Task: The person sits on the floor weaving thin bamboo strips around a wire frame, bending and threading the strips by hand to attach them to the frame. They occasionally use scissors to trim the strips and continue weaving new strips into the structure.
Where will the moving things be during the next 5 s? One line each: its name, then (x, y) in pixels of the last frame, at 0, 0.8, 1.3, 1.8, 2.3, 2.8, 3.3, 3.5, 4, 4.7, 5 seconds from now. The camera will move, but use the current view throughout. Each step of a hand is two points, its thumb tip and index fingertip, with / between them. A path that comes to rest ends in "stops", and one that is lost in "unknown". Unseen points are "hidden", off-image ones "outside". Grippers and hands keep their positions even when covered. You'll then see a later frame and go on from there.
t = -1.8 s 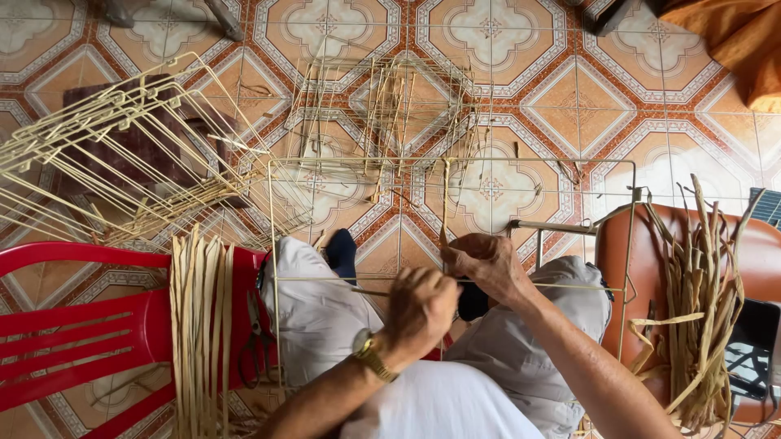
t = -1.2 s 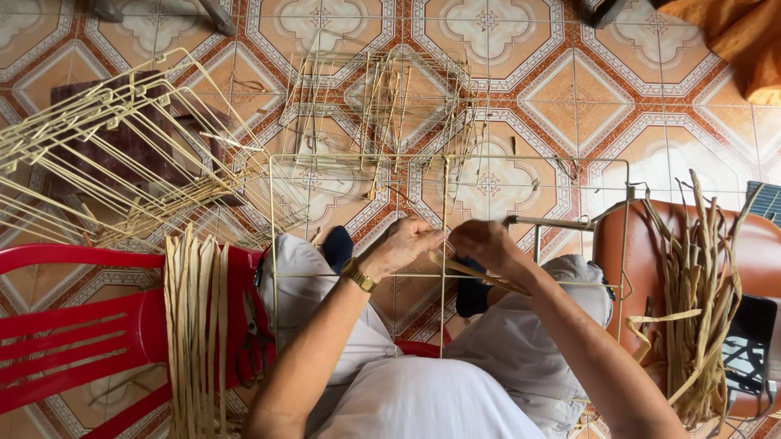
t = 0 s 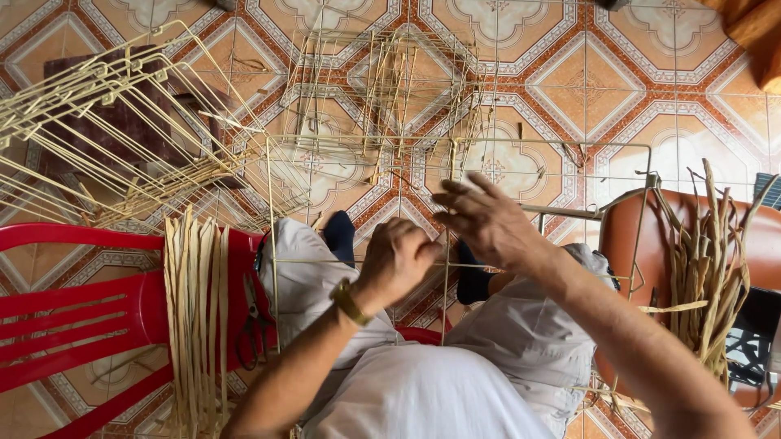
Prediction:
rectangular wire frame: (447, 263) (447, 262) (450, 203) (441, 195) (448, 206) (447, 200) (452, 201) (455, 201) (460, 198) (462, 201) (462, 204)
dried fiber strip: (449, 226) (453, 197) (452, 176) (461, 195) (456, 202) (459, 198) (456, 211) (463, 205) (464, 192) (457, 205) (455, 208)
left hand: (440, 246)/(427, 255) (443, 231)/(441, 225) (434, 168)/(418, 177) (444, 215)/(434, 225) (442, 255)/(438, 244) (448, 182)/(472, 168) (443, 245)/(437, 235) (459, 254)/(445, 237) (448, 184)/(441, 185) (434, 219)/(437, 211) (424, 222)/(425, 214)
right hand: (454, 228)/(442, 217) (446, 230)/(446, 222) (469, 182)/(468, 165) (476, 194)/(472, 190) (456, 205)/(481, 212) (462, 212)/(463, 201) (464, 207)/(462, 200) (460, 204)/(471, 209) (466, 208)/(466, 202) (475, 200)/(470, 202) (467, 204)/(465, 206)

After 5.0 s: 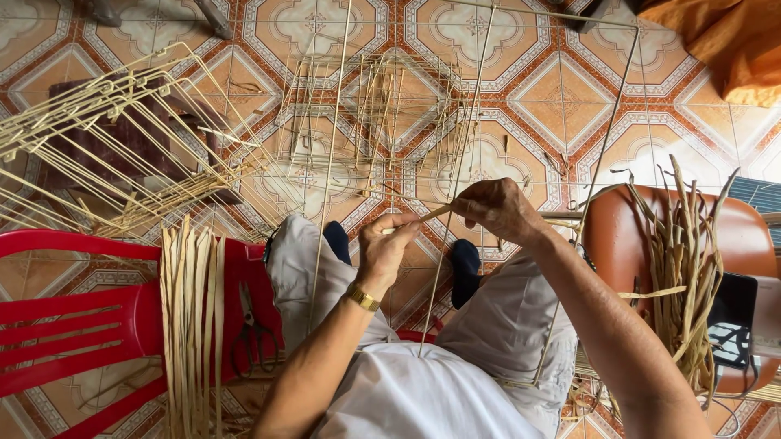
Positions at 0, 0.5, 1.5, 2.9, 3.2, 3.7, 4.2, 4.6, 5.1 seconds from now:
left hand: (416, 225)/(416, 217) (419, 212)/(415, 211) (438, 213)/(437, 211) (425, 205)/(435, 181) (424, 175)/(414, 182) (432, 196)/(422, 199) (416, 160)/(389, 171) (432, 186)/(419, 190) (423, 202)/(421, 206)
right hand: (456, 205)/(455, 207) (446, 211)/(453, 210) (462, 201)/(464, 181) (441, 208)/(443, 203) (432, 205)/(445, 207) (433, 204)/(446, 206) (438, 206)/(447, 205) stops

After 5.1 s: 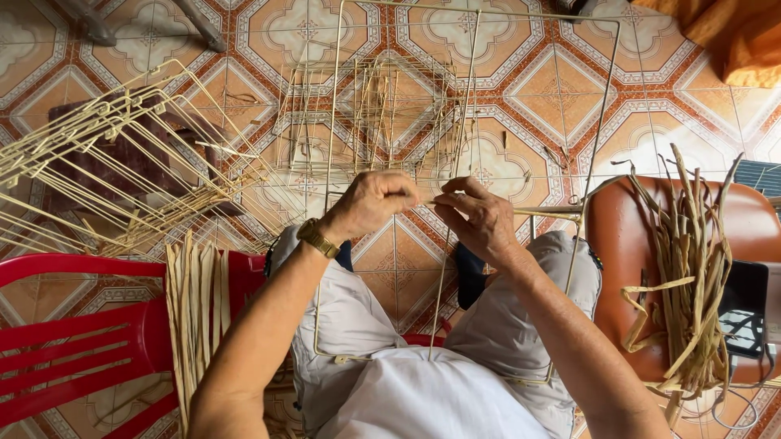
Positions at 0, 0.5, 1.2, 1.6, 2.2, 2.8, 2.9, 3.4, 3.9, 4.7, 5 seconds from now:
rectangular wire frame: (453, 205) (460, 205) (460, 202) (454, 202) (426, 174) (436, 178) (439, 177) (438, 174) (437, 174) (454, 202) (453, 205)
dried fiber strip: (451, 205) (508, 214) (509, 212) (510, 210) (490, 180) (511, 188) (513, 187) (510, 182) (510, 182) (513, 205) (517, 211)
dried fiber strip: hidden hidden hidden hidden (183, 341) (187, 317) (180, 319) (178, 317) (185, 314) (251, 274) (281, 227)
left hand: (417, 202)/(415, 206) (403, 166)/(400, 162) (414, 203)/(417, 166) (354, 220)/(346, 191) (209, 351)/(200, 347) (188, 328)/(192, 328) (185, 328)/(186, 325) (180, 327)/(180, 325) (202, 318)/(202, 319) (241, 275)/(245, 270) (301, 213)/(302, 216)
right hand: (435, 206)/(438, 200) (424, 202)/(446, 204) (432, 202)/(430, 188) (422, 202)/(429, 200) (411, 177)/(411, 160) (433, 178)/(432, 154) (435, 176)/(434, 156) (433, 174)/(434, 168) (432, 173)/(435, 167) (434, 193)/(418, 172) (439, 200)/(420, 178)

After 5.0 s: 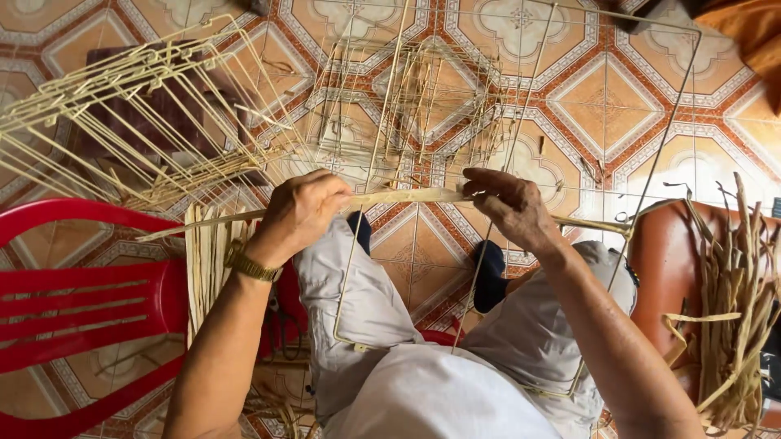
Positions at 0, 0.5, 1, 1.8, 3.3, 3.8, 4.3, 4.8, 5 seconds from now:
rectangular wire frame: (498, 205) (506, 203) (506, 207) (508, 210) (505, 213) (510, 210) stops
dried fiber strip: (320, 205) (339, 187) (353, 191) (344, 195) (465, 202) (498, 83) (456, 96) (482, 329) (464, 292)
left hand: (343, 193)/(343, 196) (419, 193)/(414, 177) (441, 215)/(444, 213) (449, 208)/(440, 206) (481, 186)/(455, 198) (473, 172)/(469, 171) (468, 189)/(466, 191) (433, 238)/(430, 234) (421, 199)/(426, 188)
right hand: (484, 197)/(467, 172) (469, 196)/(467, 185) (473, 197)/(471, 187) (463, 201)/(469, 192) (461, 206)/(471, 207) (472, 199)/(474, 197) (475, 207)/(482, 202) (459, 212)/(470, 210) (452, 206)/(478, 214)

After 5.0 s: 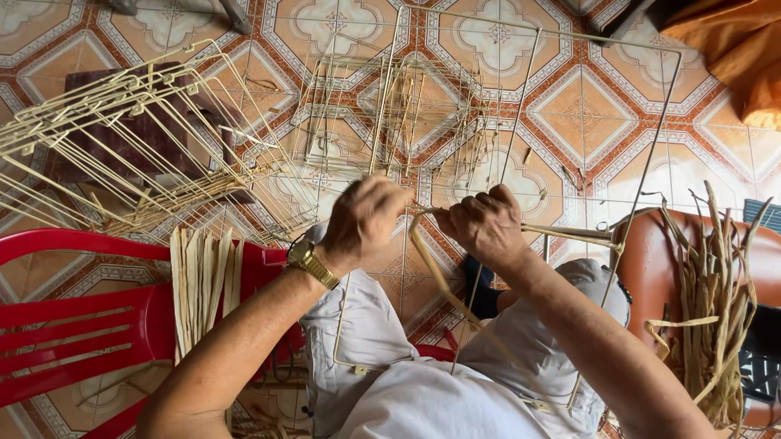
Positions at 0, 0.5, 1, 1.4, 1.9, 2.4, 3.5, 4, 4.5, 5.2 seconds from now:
dried fiber strip: (451, 299) (433, 171) (408, 151) (426, 283) (410, 247) (428, 141) (423, 190) (362, 234) (405, 192) (362, 209)
left hand: (405, 208)/(409, 197) (442, 175)/(429, 149) (397, 175)/(397, 148) (388, 245)/(409, 235) (418, 180)/(406, 167) (430, 169)/(429, 151) (415, 192)/(408, 192) (341, 242)/(335, 242) (394, 173)/(411, 161) (348, 192)/(334, 209)
right hand: (437, 215)/(462, 222) (440, 213)/(455, 214) (451, 211)/(447, 203) (431, 241)/(439, 214) (427, 203)/(450, 218) (432, 211)/(433, 202) (418, 198)/(442, 217) (414, 210)/(417, 206) (412, 195)/(443, 216) (425, 201)/(416, 198)

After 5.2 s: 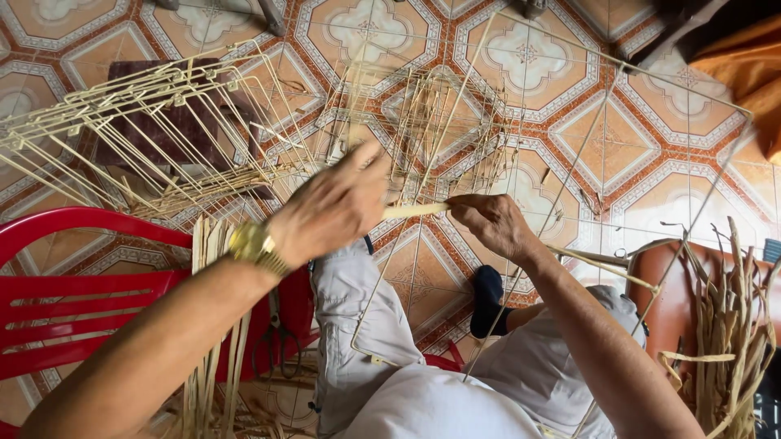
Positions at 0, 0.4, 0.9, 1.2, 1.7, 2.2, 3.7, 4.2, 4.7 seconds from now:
dried fiber strip: (561, 251) (553, 249) (558, 250) (562, 251) (557, 251) (550, 248) (553, 253) (544, 249) (542, 248)
dried fiber strip: (390, 212) (428, 243) (445, 148) (425, 133) (426, 167) (402, 242) (407, 170) (431, 122) (354, 199)
left hand: (380, 194)/(364, 208) (404, 260)/(393, 243) (437, 187)/(420, 181) (426, 160)/(433, 161) (405, 224)/(411, 227) (365, 218)/(369, 205) (385, 193)/(388, 180) (411, 181)/(400, 179) (308, 213)/(303, 214)
right hand: (452, 212)/(443, 207) (427, 202)/(451, 212) (434, 209)/(435, 204) (435, 215)/(438, 214) (437, 211)/(433, 207) (416, 206)/(427, 220) (411, 205)/(410, 206) (411, 209)/(412, 201) (409, 191)/(417, 204)

